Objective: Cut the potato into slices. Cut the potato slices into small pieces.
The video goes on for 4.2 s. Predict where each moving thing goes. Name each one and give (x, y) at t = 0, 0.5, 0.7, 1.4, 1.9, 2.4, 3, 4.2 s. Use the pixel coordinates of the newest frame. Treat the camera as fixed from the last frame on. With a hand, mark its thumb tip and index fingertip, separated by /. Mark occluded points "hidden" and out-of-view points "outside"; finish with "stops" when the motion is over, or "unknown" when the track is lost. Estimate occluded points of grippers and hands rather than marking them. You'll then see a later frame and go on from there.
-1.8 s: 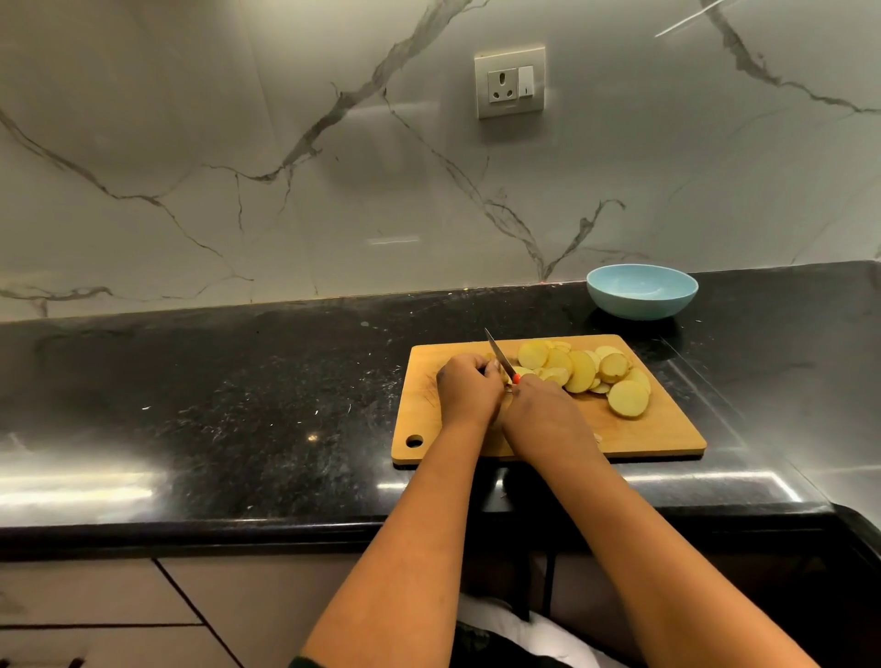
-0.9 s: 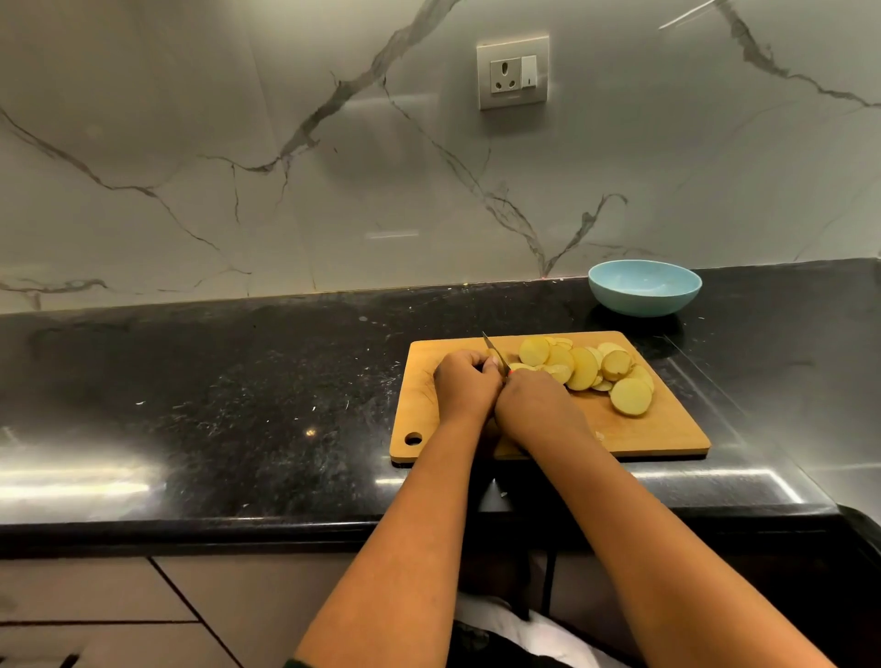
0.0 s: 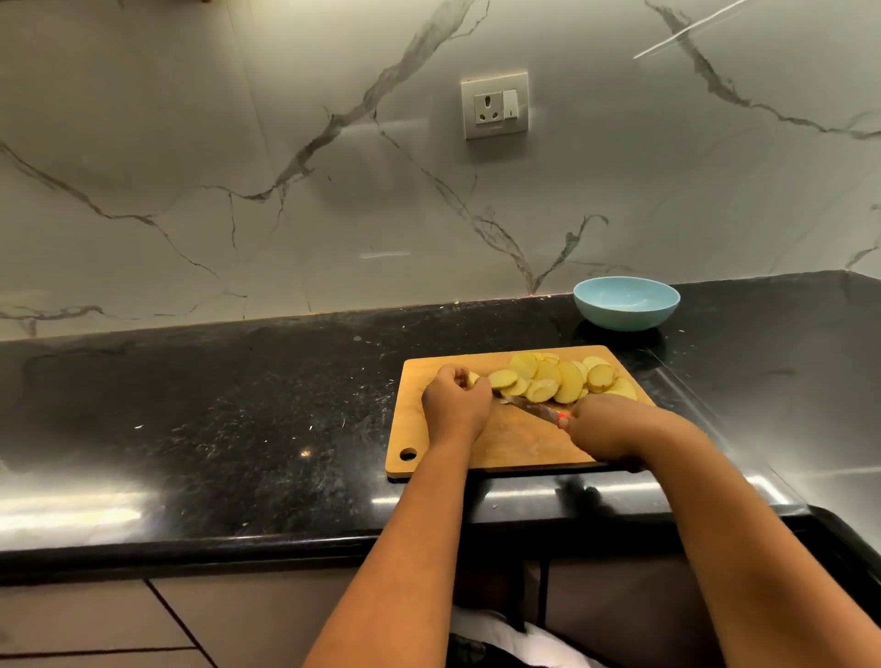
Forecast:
red-handled knife: (542, 412) (614, 341) (617, 348) (605, 337) (622, 302) (520, 376) (534, 381) (520, 405)
potato end piece: (474, 379) (525, 404) (523, 396) hidden hidden hidden hidden hidden
pile of potato slices: (566, 381) (566, 381) (569, 382) (578, 371) (587, 379) stops
small round potato slice: hidden hidden hidden hidden hidden (479, 403) (484, 411) (499, 405)
left hand: (478, 380)/(470, 369) (521, 390)/(511, 380) (557, 407)/(493, 358) (568, 398)/(536, 377) (547, 370)/(530, 354) (474, 394)/(458, 375) (459, 390)/(429, 377) (498, 405)/(490, 394)
right hand: (568, 418)/(574, 433) (589, 379)/(619, 377) (583, 430)/(615, 383) (590, 407)/(608, 369) (603, 363)/(617, 347) (521, 388)/(531, 391) (542, 396)/(540, 397) (545, 420)/(530, 401)

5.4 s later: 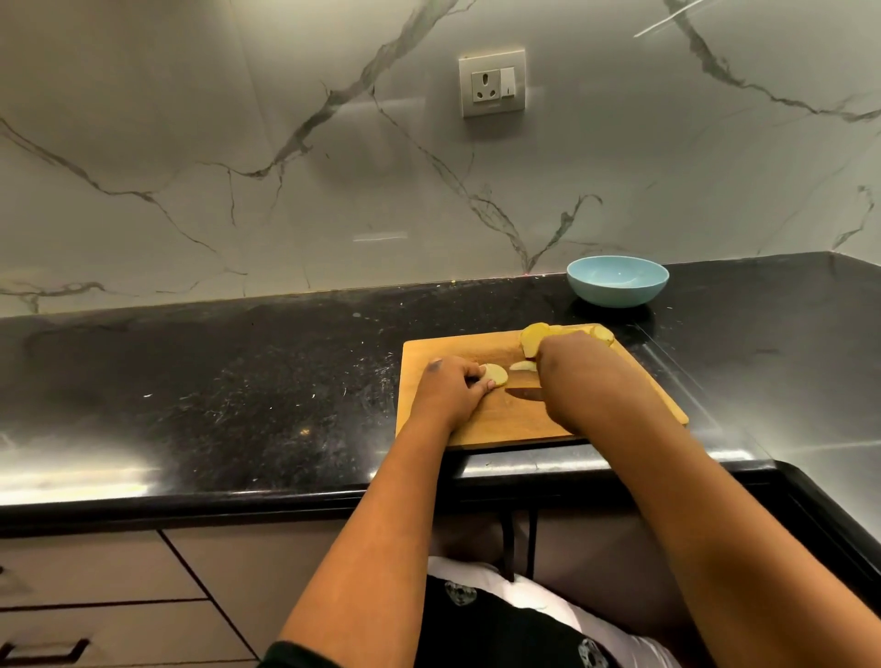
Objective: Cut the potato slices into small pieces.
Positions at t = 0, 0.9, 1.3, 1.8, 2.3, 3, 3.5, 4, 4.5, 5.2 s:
red-handled knife: (535, 394) (529, 376) (505, 379) (544, 372) (543, 355) (533, 388) (534, 370) (535, 391) (516, 381) (509, 384)
left hand: (492, 378)/(482, 370) (480, 374)/(477, 368) (477, 377)/(476, 373) (480, 373)/(474, 377) (509, 361)/(497, 359) (492, 377)/(478, 362) (501, 381)/(493, 363) (498, 378)/(490, 372) (489, 378)/(487, 375) (483, 380)/(482, 377)
right hand: (552, 389)/(544, 368) (548, 392)/(539, 364) (521, 379)/(509, 376) (555, 380)/(551, 365) (550, 369)/(552, 368) (549, 386)/(542, 392) (549, 375)/(541, 361) (553, 401)/(541, 371) (529, 393)/(519, 381) (527, 393)/(513, 385)

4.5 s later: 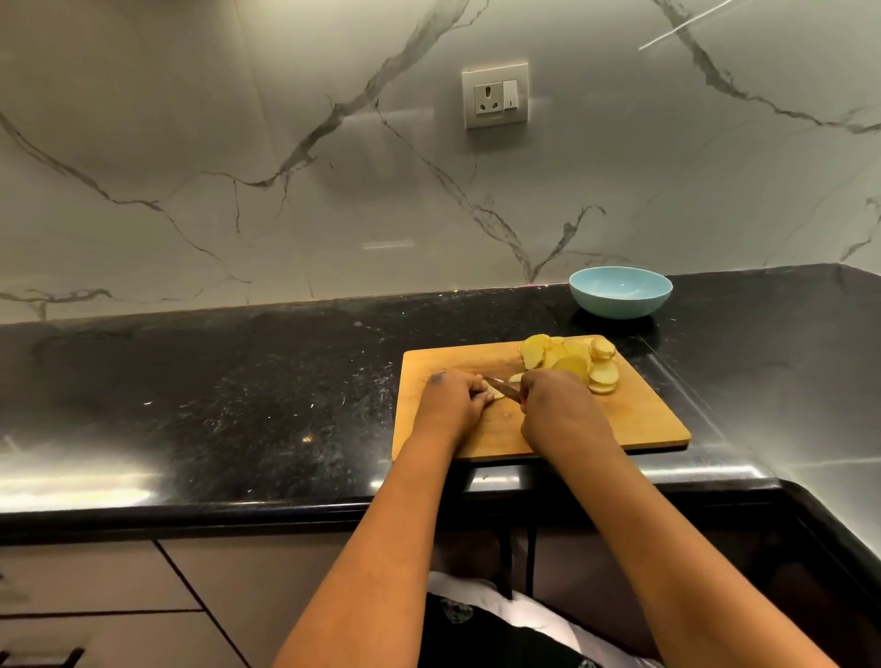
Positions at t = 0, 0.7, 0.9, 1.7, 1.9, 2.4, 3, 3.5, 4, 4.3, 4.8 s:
red-handled knife: (515, 394) (508, 397) (517, 401) (510, 404) (546, 416) (524, 368) (536, 361) (556, 357) stops
small round potato slice: (491, 391) (491, 390) (492, 389) (492, 389) (491, 390) (500, 390) (460, 388) (425, 386) stops
left hand: (489, 391)/(486, 387) (482, 392)/(481, 389) (482, 390)/(480, 389) (471, 394)/(477, 392) (471, 393)/(477, 391) (521, 390)/(505, 370) (444, 365)/(431, 364) (502, 363)/(508, 358) (445, 350)/(445, 354) (454, 340)/(454, 353) (525, 382)/(513, 386)
right hand: (528, 406)/(517, 394) (525, 407)/(511, 398) (537, 410)/(526, 387) (526, 413)/(512, 399) (561, 421)/(556, 412) (534, 376)/(537, 373) (541, 374)/(543, 370) (570, 372)/(567, 372) stops

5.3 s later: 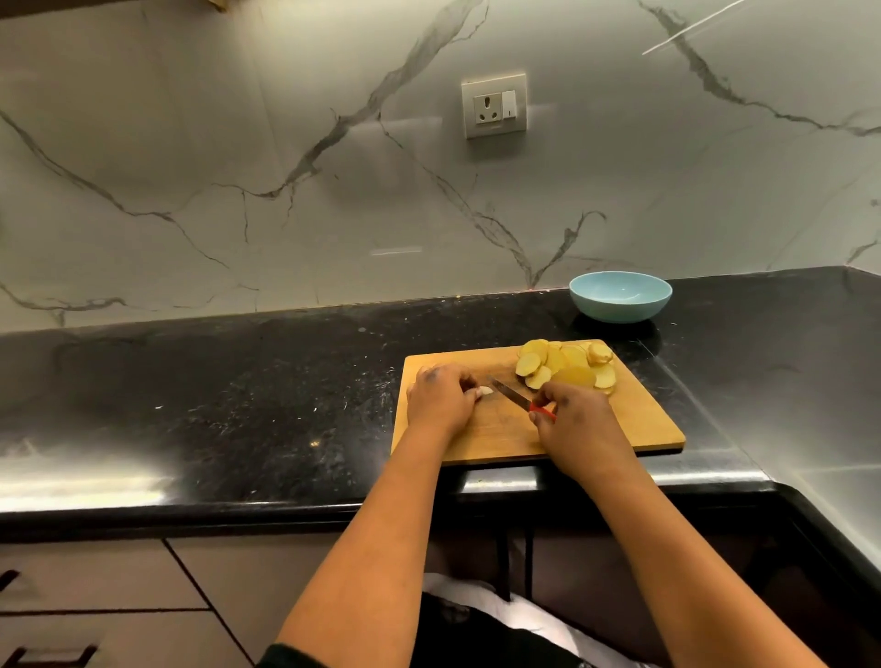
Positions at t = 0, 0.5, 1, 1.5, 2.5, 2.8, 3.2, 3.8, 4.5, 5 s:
red-handled knife: (524, 402) (509, 400) (504, 398) (502, 402) (547, 365) (546, 368) (566, 355) (561, 355) (535, 399) (528, 399)
thin potato sliver: (483, 391) (479, 391) (475, 392) (477, 390) (457, 407) (452, 402) hidden hidden hidden hidden
oval potato slice: (529, 364) (529, 364) (529, 364) (529, 364) (529, 364) (529, 364) (529, 364) (529, 365) (501, 393) (501, 392)
left hand: (480, 384)/(475, 384) (480, 383)/(477, 384) (471, 388)/(470, 392) (457, 392)/(460, 388) (445, 385)/(452, 384) (475, 407)/(468, 392) (463, 373)/(478, 368) (546, 375)/(527, 348) (508, 392)/(497, 386) (508, 393)/(497, 390)
right hand: (532, 408)/(530, 401) (524, 408)/(515, 395) (523, 408)/(512, 395) (519, 413)/(508, 396) (553, 385)/(553, 374) (553, 386)/(553, 376) (571, 371)/(574, 368) (566, 371)/(568, 366) (548, 400)/(542, 397) (551, 402)/(534, 397)

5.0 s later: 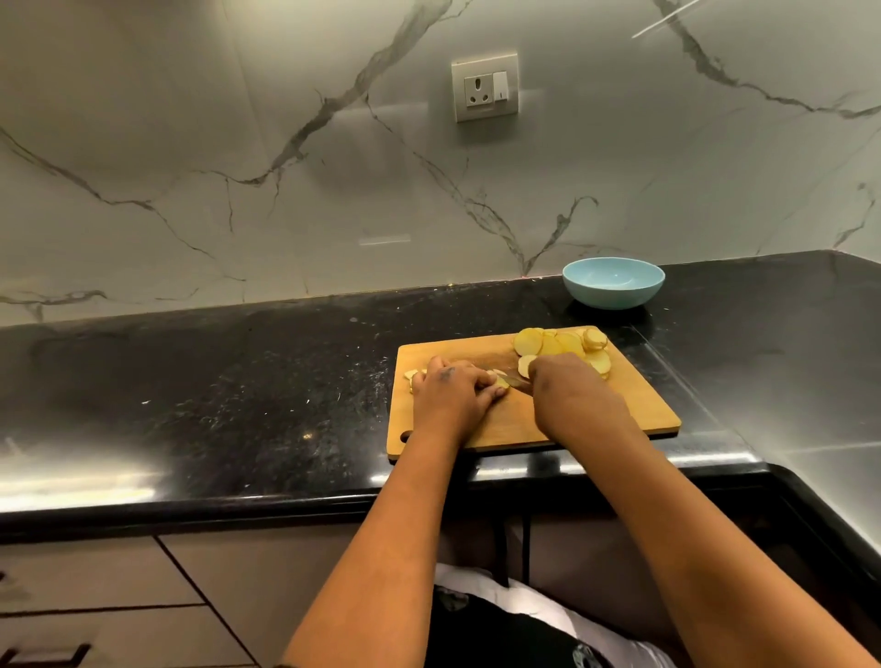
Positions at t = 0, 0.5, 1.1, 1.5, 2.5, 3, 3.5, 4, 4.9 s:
red-handled knife: (524, 387) (526, 389) (536, 400) (536, 374) (518, 383) (514, 392) (494, 380) (559, 368) (544, 354)
left hand: (504, 381)/(493, 378) (497, 383)/(493, 378) (496, 383)/(492, 378) (483, 380)/(486, 374) (493, 384)/(480, 374) (484, 378)/(482, 374) (480, 382)/(485, 385) (482, 385)/(484, 376) (504, 376)/(511, 362)
right hand: (548, 389)/(531, 384) (540, 394)/(532, 390) (565, 409)/(551, 395) (546, 381)/(546, 369) (534, 394)/(525, 373) (527, 403)/(522, 384) (510, 390)/(501, 384) (574, 375)/(571, 369) (552, 370)/(550, 364)

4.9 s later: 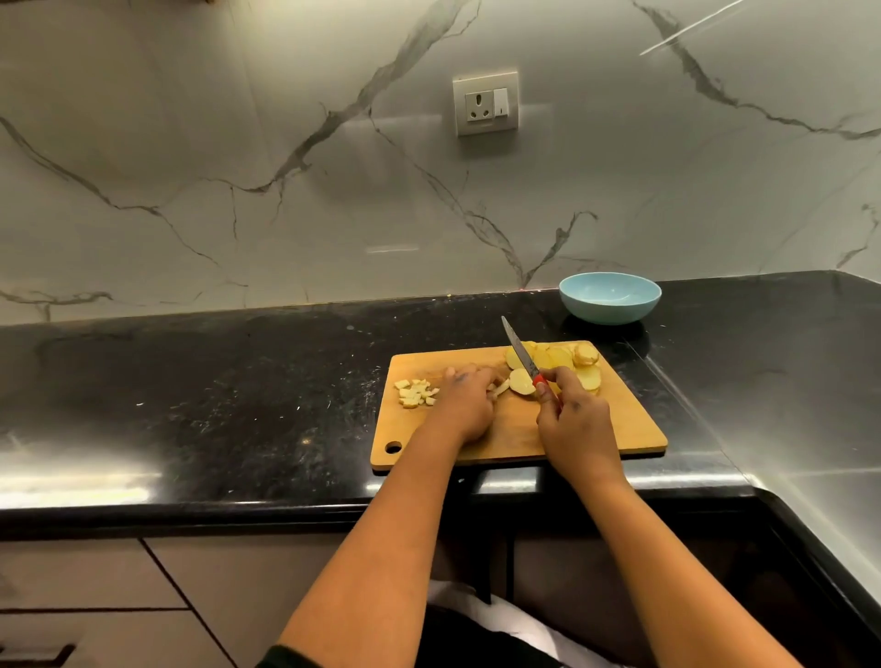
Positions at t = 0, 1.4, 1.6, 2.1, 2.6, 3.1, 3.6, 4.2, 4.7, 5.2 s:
red-handled knife: (531, 368) (531, 369) (530, 369) (530, 371) (530, 370) (518, 392) (502, 401) (521, 415) (489, 396) (521, 415)
left hand: (493, 389)/(501, 375) (489, 380)/(482, 377) (489, 382)/(480, 377) (486, 376)/(481, 378) (485, 393)/(488, 377) (484, 388)/(483, 381) (482, 386)/(482, 386) (482, 386)/(481, 381) (475, 391)/(477, 394) (472, 390)/(471, 380)
right hand: (539, 385)/(537, 379) (539, 384)/(537, 375) (539, 385)/(538, 374) (539, 384)/(536, 377) (536, 384)/(535, 375) (537, 402)/(523, 386) (519, 410)/(511, 401) (547, 433)/(534, 410) (505, 402)/(495, 406) (545, 426)/(535, 404)

